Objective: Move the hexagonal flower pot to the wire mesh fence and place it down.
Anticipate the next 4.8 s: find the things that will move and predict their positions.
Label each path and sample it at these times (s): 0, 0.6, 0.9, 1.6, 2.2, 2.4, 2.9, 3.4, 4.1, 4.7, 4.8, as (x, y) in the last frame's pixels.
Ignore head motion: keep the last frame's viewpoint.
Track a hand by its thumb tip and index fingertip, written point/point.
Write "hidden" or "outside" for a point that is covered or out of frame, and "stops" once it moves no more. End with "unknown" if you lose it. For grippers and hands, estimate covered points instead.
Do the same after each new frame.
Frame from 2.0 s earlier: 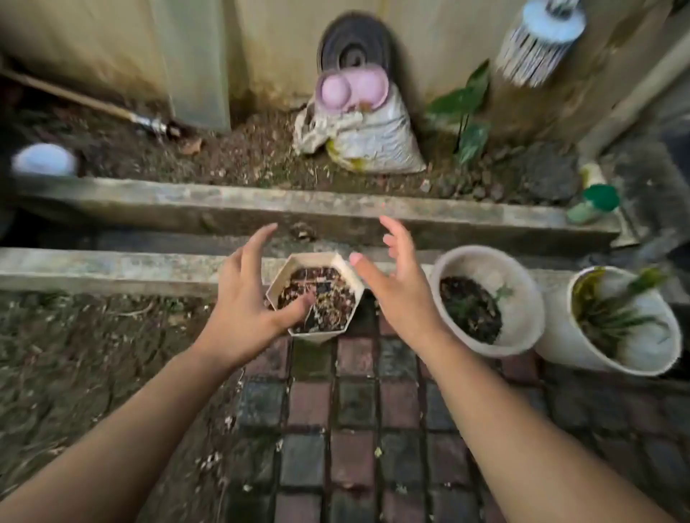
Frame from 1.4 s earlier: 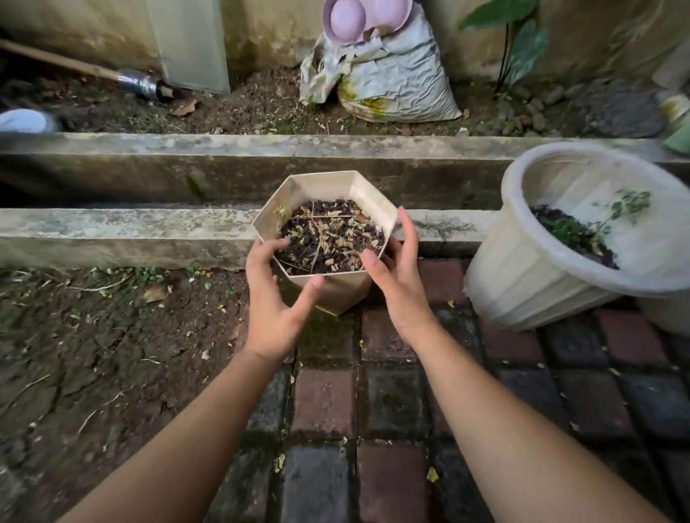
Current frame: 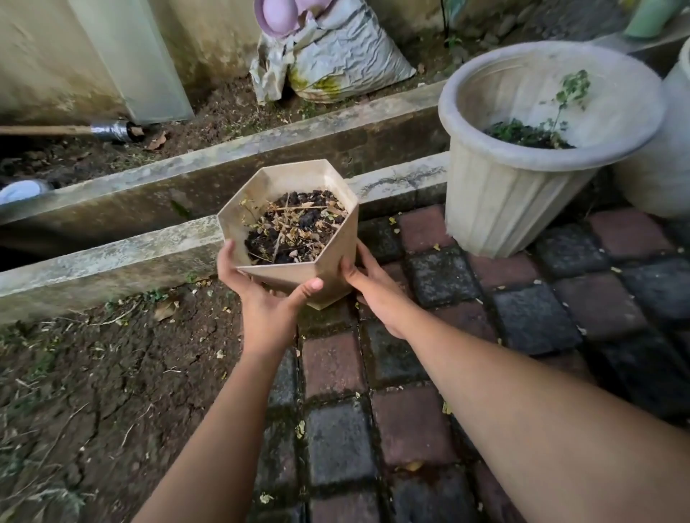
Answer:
beige hexagonal flower pot: (293, 235) (302, 237) (272, 174) hidden hidden hidden hidden hidden hidden hidden hidden
left hand: (330, 279)/(236, 235) (319, 286)/(250, 224) (291, 229)/(235, 185) unknown
right hand: (333, 254)/(347, 236) (339, 264)/(350, 249) (311, 199)/(340, 184) unknown

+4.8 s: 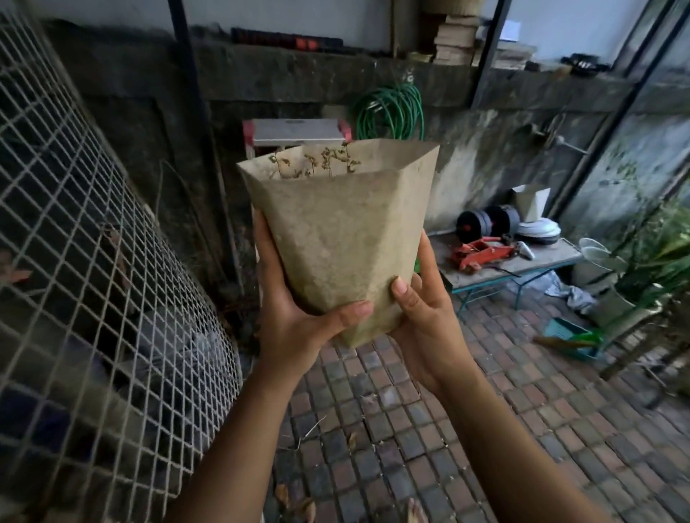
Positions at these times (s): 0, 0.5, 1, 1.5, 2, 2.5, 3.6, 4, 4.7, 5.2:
beige hexagonal flower pot: (340, 237) (339, 214) (304, 230) (290, 282) (284, 365) (270, 375) (274, 372) (272, 371) (259, 368) (261, 367)
left hand: (368, 304)/(265, 204) (371, 237)/(288, 210) (337, 235)/(265, 232) (312, 284)/(265, 294) (298, 367)/(266, 377) (288, 374)/(254, 384) (292, 377)/(259, 380) (289, 381)/(264, 377) (272, 383)/(254, 381) (273, 376)/(259, 373)
right hand: (386, 280)/(405, 227) (377, 226)/(369, 198) (337, 222)/(320, 214) (313, 268)/(294, 265) (300, 354)/(287, 352) (282, 368)/(271, 361) (285, 354)/(273, 362) (281, 359)/(276, 359) (267, 356)/(266, 355) (269, 360)/(263, 347)

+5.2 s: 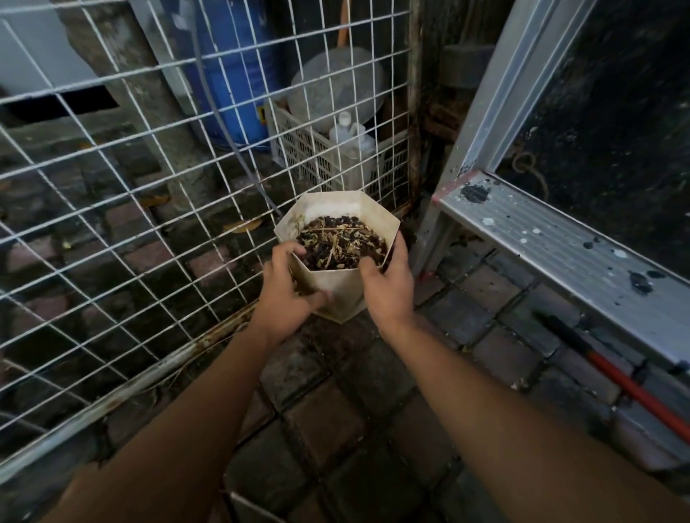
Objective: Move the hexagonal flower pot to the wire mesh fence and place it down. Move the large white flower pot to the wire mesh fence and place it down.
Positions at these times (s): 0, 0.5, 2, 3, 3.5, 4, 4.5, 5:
beige hexagonal flower pot: (336, 253) (340, 249) outside hidden hidden hidden hidden hidden
left hand: (333, 300)/(310, 251) (339, 278)/(318, 260) outside unknown
right hand: (363, 260)/(391, 229) (379, 245)/(380, 214) outside unknown

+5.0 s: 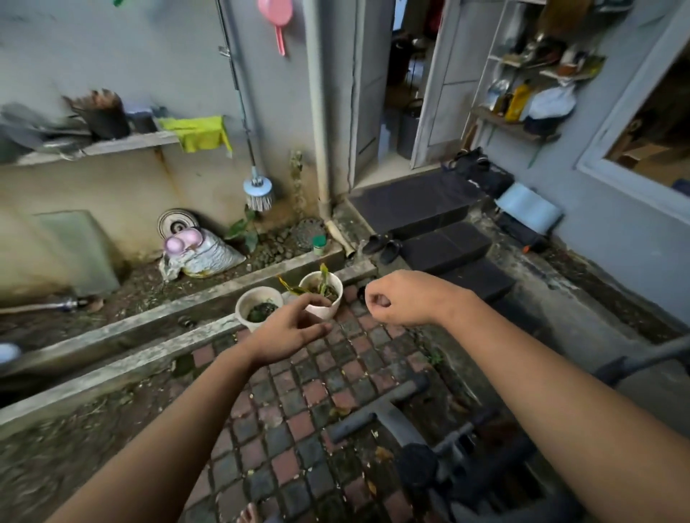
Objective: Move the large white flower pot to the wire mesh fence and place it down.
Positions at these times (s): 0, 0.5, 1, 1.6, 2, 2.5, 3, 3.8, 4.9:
large white ribbed flower pot: (259, 308) (259, 308) (259, 308) (261, 311) (264, 311) (257, 315) (258, 311) (241, 282) (199, 105)
left hand: (330, 330)/(328, 312) (221, 257)/(220, 245) (243, 308)/(239, 293) (258, 324)/(254, 319) (255, 324)/(253, 319) (246, 328)/(241, 317) (265, 336)/(240, 323) (254, 314)/(226, 298) (137, 149)/(89, 60)
right hand: (376, 308)/(378, 314) (263, 265)/(265, 249) (265, 299)/(279, 292) (267, 334)/(281, 324) (264, 328)/(278, 317) (261, 333)/(275, 319) (265, 328)/(274, 319) (253, 311)/(264, 294) (160, 115)/(207, 91)

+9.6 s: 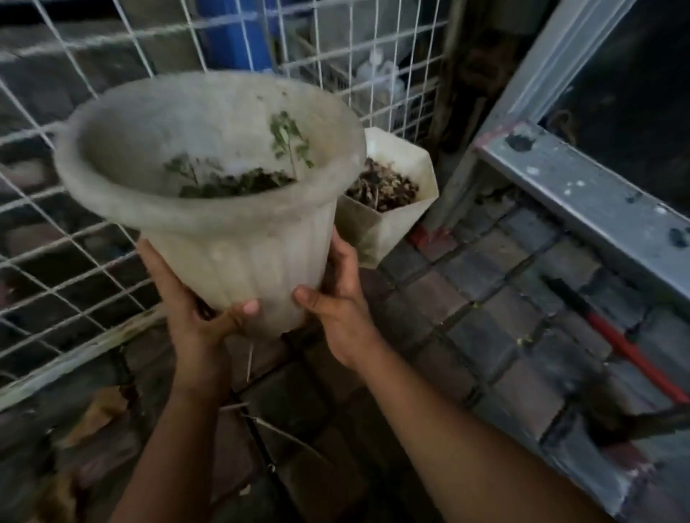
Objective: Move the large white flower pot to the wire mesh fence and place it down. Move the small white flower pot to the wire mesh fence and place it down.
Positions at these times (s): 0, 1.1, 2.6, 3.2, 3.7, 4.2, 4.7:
large white ribbed flower pot: (224, 199) (231, 227) (231, 246) (248, 240) (246, 243) (242, 242) (222, 198)
left hand: (263, 295)/(158, 227) (255, 324)/(158, 237) (142, 249)/(123, 191) (169, 255)/(129, 197) (159, 246)/(151, 206) (160, 244)/(150, 209) (113, 190)/(75, 199)
right hand: (290, 292)/(323, 230) (289, 311)/(312, 248) (295, 231)/(323, 175) (319, 209)/(325, 162) (325, 205)/(319, 163) (325, 214)/(310, 208) (312, 188)/(288, 144)

